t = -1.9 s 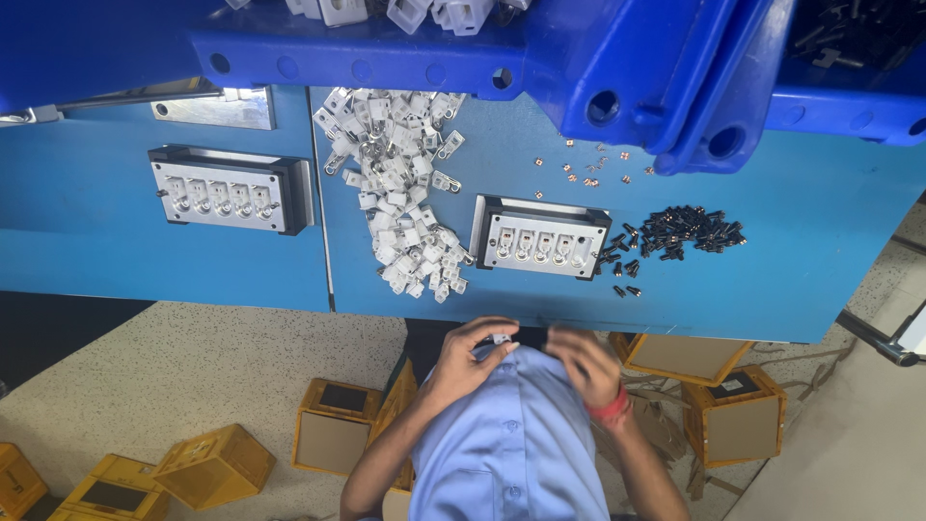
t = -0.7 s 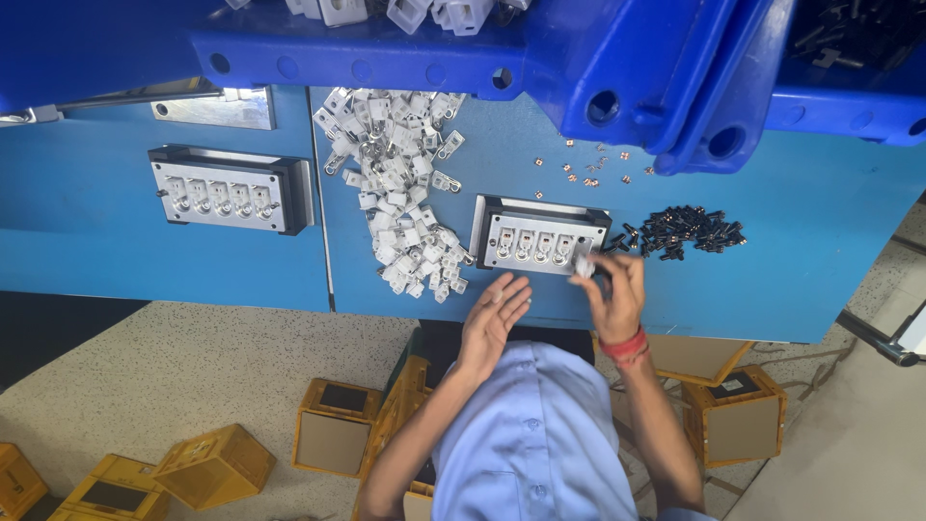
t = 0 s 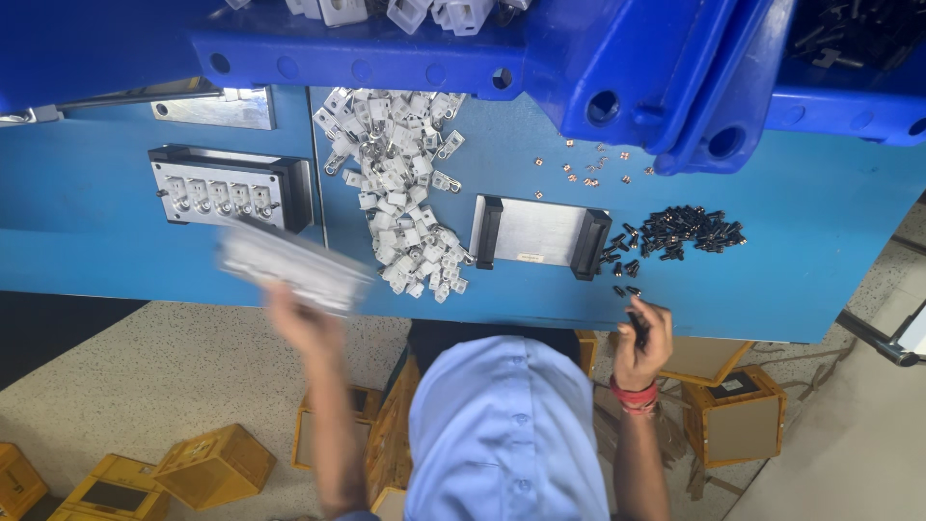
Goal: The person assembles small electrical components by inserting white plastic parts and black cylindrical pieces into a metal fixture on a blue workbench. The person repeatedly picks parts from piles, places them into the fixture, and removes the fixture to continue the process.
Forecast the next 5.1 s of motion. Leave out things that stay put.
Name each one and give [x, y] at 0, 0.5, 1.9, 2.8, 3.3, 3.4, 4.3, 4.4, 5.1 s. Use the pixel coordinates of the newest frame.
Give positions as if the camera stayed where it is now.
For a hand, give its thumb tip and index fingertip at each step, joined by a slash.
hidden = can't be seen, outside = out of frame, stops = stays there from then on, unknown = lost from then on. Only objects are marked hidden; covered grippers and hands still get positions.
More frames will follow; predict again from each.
metal fixture plate with five slots: [294, 268] [124, 206] [130, 206] [130, 206] [130, 206] [130, 206] hidden hidden hidden
small black screwdriver: [638, 327] [560, 340] [632, 315] hidden hidden hidden [577, 338] [562, 346] [539, 330]
white plastic housing: hidden hidden hidden [495, 320] [518, 318] [518, 315] [519, 287] stops
white plastic housing: hidden hidden hidden hidden hidden hidden [472, 266] [486, 305] [509, 327]
black cylindrical pin: [634, 291] [634, 291] [634, 291] [634, 291] [634, 291] [634, 291] [554, 318] [535, 329] hidden
left hand: [289, 287]/[272, 264] [92, 207]/[131, 191] [482, 276]/[470, 258] [498, 328]/[507, 307] [521, 331]/[527, 301] [524, 329]/[527, 289] [470, 275]/[457, 268] [489, 308]/[475, 302] [521, 334]/[521, 313]
right hand: [624, 318]/[634, 298] [546, 325]/[553, 303] [610, 306]/[620, 293] [525, 349]/[521, 339] [551, 360]/[543, 354] [578, 338]/[570, 329] [553, 324]/[559, 322] [536, 334]/[543, 333] [552, 335]/[541, 327]

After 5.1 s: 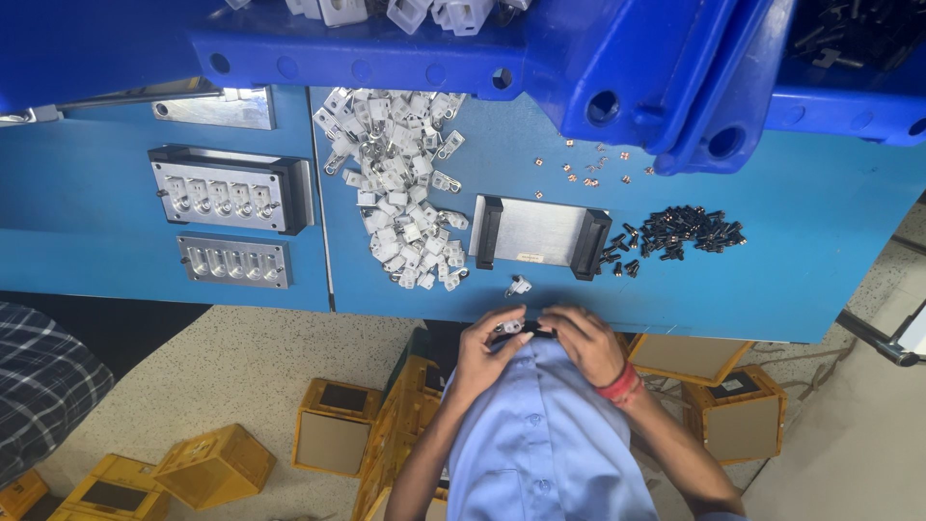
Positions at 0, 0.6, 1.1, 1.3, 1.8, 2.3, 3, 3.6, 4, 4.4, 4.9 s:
small black screwdriver: [541, 330] [533, 360] [541, 361] [537, 361] [522, 342] [642, 311] [594, 308] [538, 335] [529, 344] [560, 325] [600, 300]
white plastic housing: [511, 327] [501, 318] [510, 314] [508, 314] [500, 328] [506, 313] [514, 292] stops
white plastic housing: hidden hidden hidden hidden hidden hidden hidden [504, 328] [511, 324] [497, 306] [516, 274]
left hand: [523, 334]/[523, 313] [499, 319]/[511, 301] [507, 316]/[523, 301] [505, 317]/[519, 302] [500, 333]/[512, 309] [501, 303]/[504, 283] [468, 249]/[463, 245] [515, 338]/[517, 316] [514, 333]/[523, 308] [489, 316]/[503, 292] [466, 295]/[460, 276]
right hand: [554, 335]/[543, 326] [520, 367]/[519, 356] [528, 357]/[527, 349] [526, 366]/[525, 355] [535, 378]/[528, 366] [626, 297]/[632, 285] [577, 288]/[587, 291] [506, 337]/[517, 320] [545, 378]/[536, 365] [566, 347]/[559, 344] [581, 289]/[595, 280]

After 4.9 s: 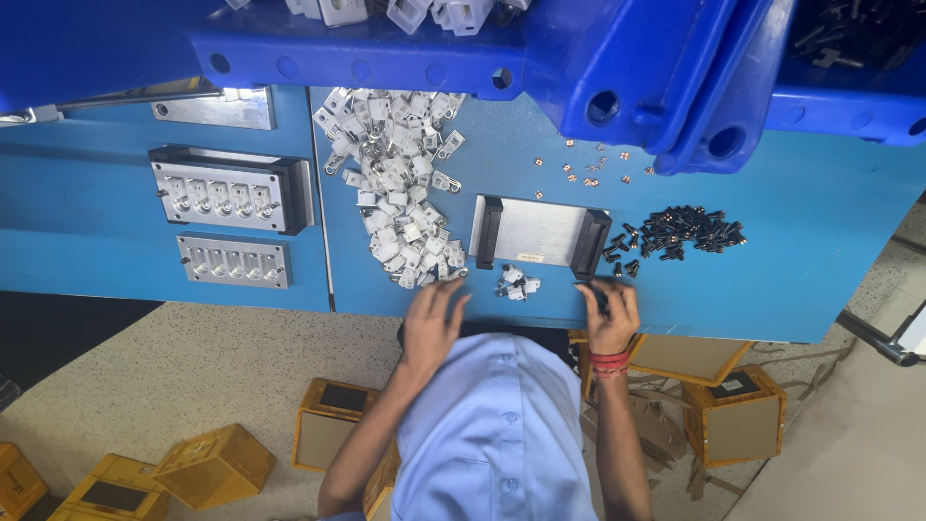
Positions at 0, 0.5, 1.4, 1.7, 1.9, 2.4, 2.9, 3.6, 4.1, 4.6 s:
small black screwdriver: [600, 300] [573, 338] [544, 355] [533, 361] [534, 358] [612, 287] [560, 340] [548, 356] [538, 369] [538, 358]
white plastic housing: hidden [486, 311] [503, 330] [510, 335] [512, 337] [503, 288] stops
left hand: [466, 295]/[460, 276] [474, 323]/[471, 310] [517, 339]/[522, 313] [521, 347]/[529, 318] [518, 352]/[531, 327] [490, 314]/[499, 289] [490, 299]/[481, 299] [525, 334]/[536, 314] [510, 342]/[528, 320] [518, 347]/[536, 323]
right hand: [581, 289]/[595, 280] [560, 331]/[552, 320] [547, 359]/[545, 350] [541, 392]/[539, 380] [543, 382]/[538, 373] [595, 274]/[609, 264] [548, 340]/[540, 332] [560, 385]/[558, 379] [534, 390]/[538, 383] [543, 390]/[541, 380]

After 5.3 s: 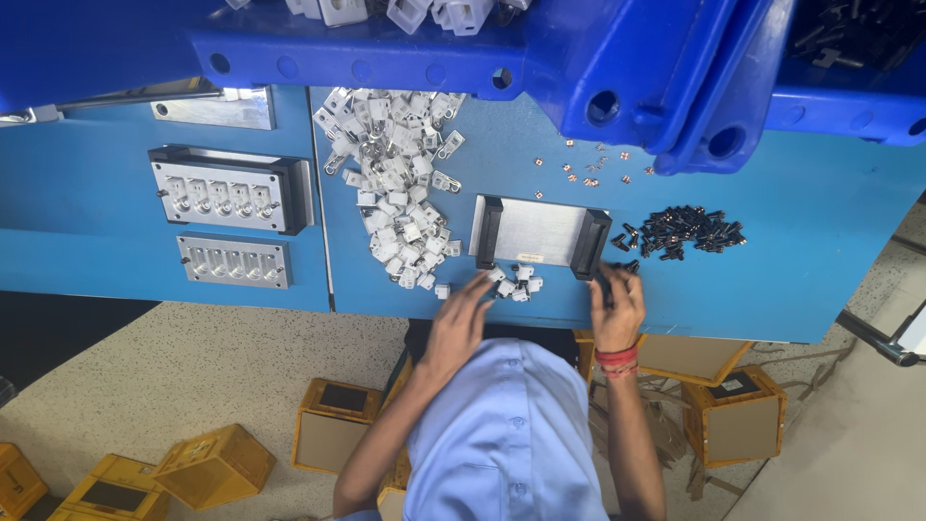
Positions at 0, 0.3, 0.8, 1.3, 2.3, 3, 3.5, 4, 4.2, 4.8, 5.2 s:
small black screwdriver: [606, 292] [585, 312] [546, 346] [545, 356] [543, 377] [629, 290] [575, 353] hidden hidden hidden [640, 283]
white plastic housing: [441, 291] [442, 295] [476, 311] [508, 335] [507, 332] [487, 283] [487, 283] [487, 283] [487, 283] [487, 283] hidden
white plastic housing: hidden hidden hidden hidden hidden hidden [485, 298] [514, 335] [507, 331] [509, 334] [482, 285]
left hand: [490, 302]/[486, 277] [453, 309]/[447, 282] [482, 318]/[482, 306] [513, 340]/[518, 323] [512, 341]/[519, 319] [472, 287]/[467, 267] [489, 303]/[478, 298] [518, 341]/[526, 321] [509, 337]/[518, 316] [501, 340]/[512, 316] [479, 299]/[478, 279]
right hand: [592, 279]/[603, 262] [552, 312]/[558, 301] [521, 354]/[520, 342] [540, 336]/[536, 327] [531, 374]/[525, 362] [610, 276]/[626, 263] [546, 355]/[555, 335] [545, 331]/[544, 321] [542, 384]/[541, 378] [540, 378]/[536, 371] [618, 269]/[639, 258]

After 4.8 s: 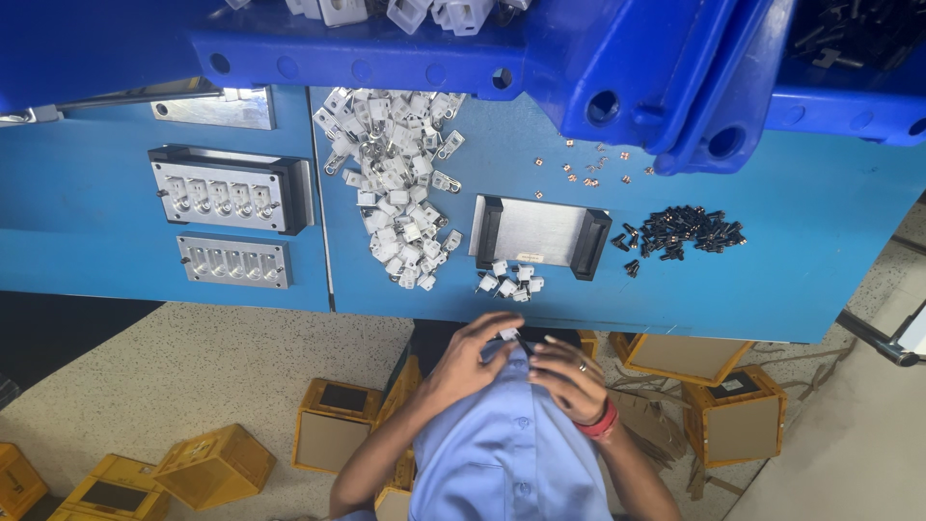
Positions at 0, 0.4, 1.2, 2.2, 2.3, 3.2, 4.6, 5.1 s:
small black screwdriver: hidden [641, 283] [558, 346] [630, 308] [637, 305] [554, 356] [630, 272] [578, 331]
white plastic housing: [509, 334] [483, 285] [482, 284] hidden hidden hidden hidden hidden
left hand: [502, 340]/[513, 316] [479, 299]/[479, 279] [521, 354]/[526, 331] [470, 290]/[475, 271] [473, 291]/[468, 269] [476, 308]/[470, 304] [482, 307]/[481, 280] [434, 296]/[421, 282]
right hand: [541, 378]/[537, 371] [619, 269]/[640, 258] [519, 344]/[537, 333] [604, 315]/[598, 303] [627, 292]/[632, 278] [525, 348]/[528, 337] [609, 259]/[630, 243] [559, 324]/[565, 312]

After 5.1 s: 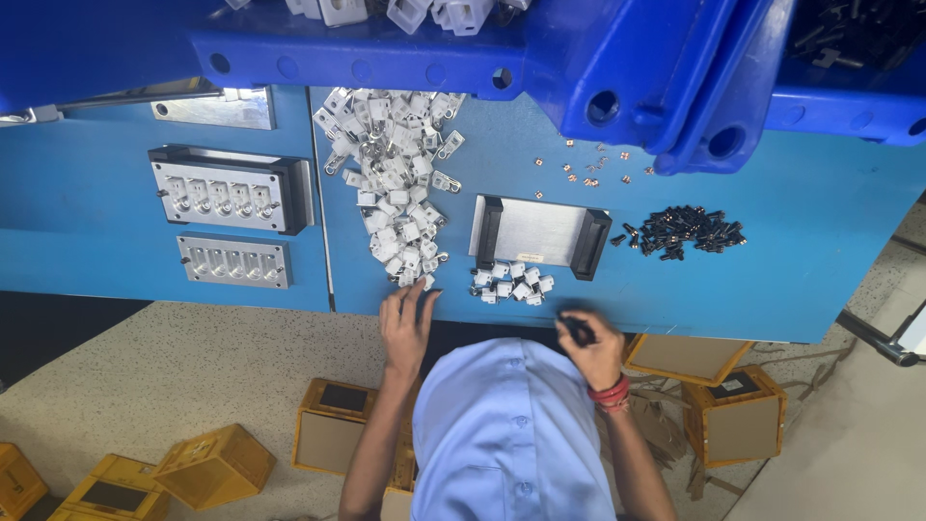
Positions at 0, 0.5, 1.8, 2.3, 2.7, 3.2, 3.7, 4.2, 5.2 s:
small black screwdriver: [579, 331] [545, 341] [541, 356] [619, 271] [590, 303] [550, 347] [541, 350] [533, 353] [537, 325]
white plastic housing: [425, 282] [448, 316] [519, 337] [508, 289] hidden hidden hidden hidden hidden
left hand: [435, 296]/[422, 282] [451, 325]/[446, 307] [525, 349]/[533, 325] [491, 315]/[507, 296] [440, 262]/[423, 245] [511, 324]/[519, 312] [515, 334]/[522, 314] [517, 340]/[527, 321] [500, 343]/[509, 293]
right hand: [560, 325]/[566, 313] [523, 340]/[524, 326] [542, 388]/[542, 378] [608, 260]/[621, 241] [582, 313]/[578, 303] [525, 345]/[531, 331] [550, 362]/[548, 353] [539, 384]/[533, 372] [509, 332]/[517, 303]

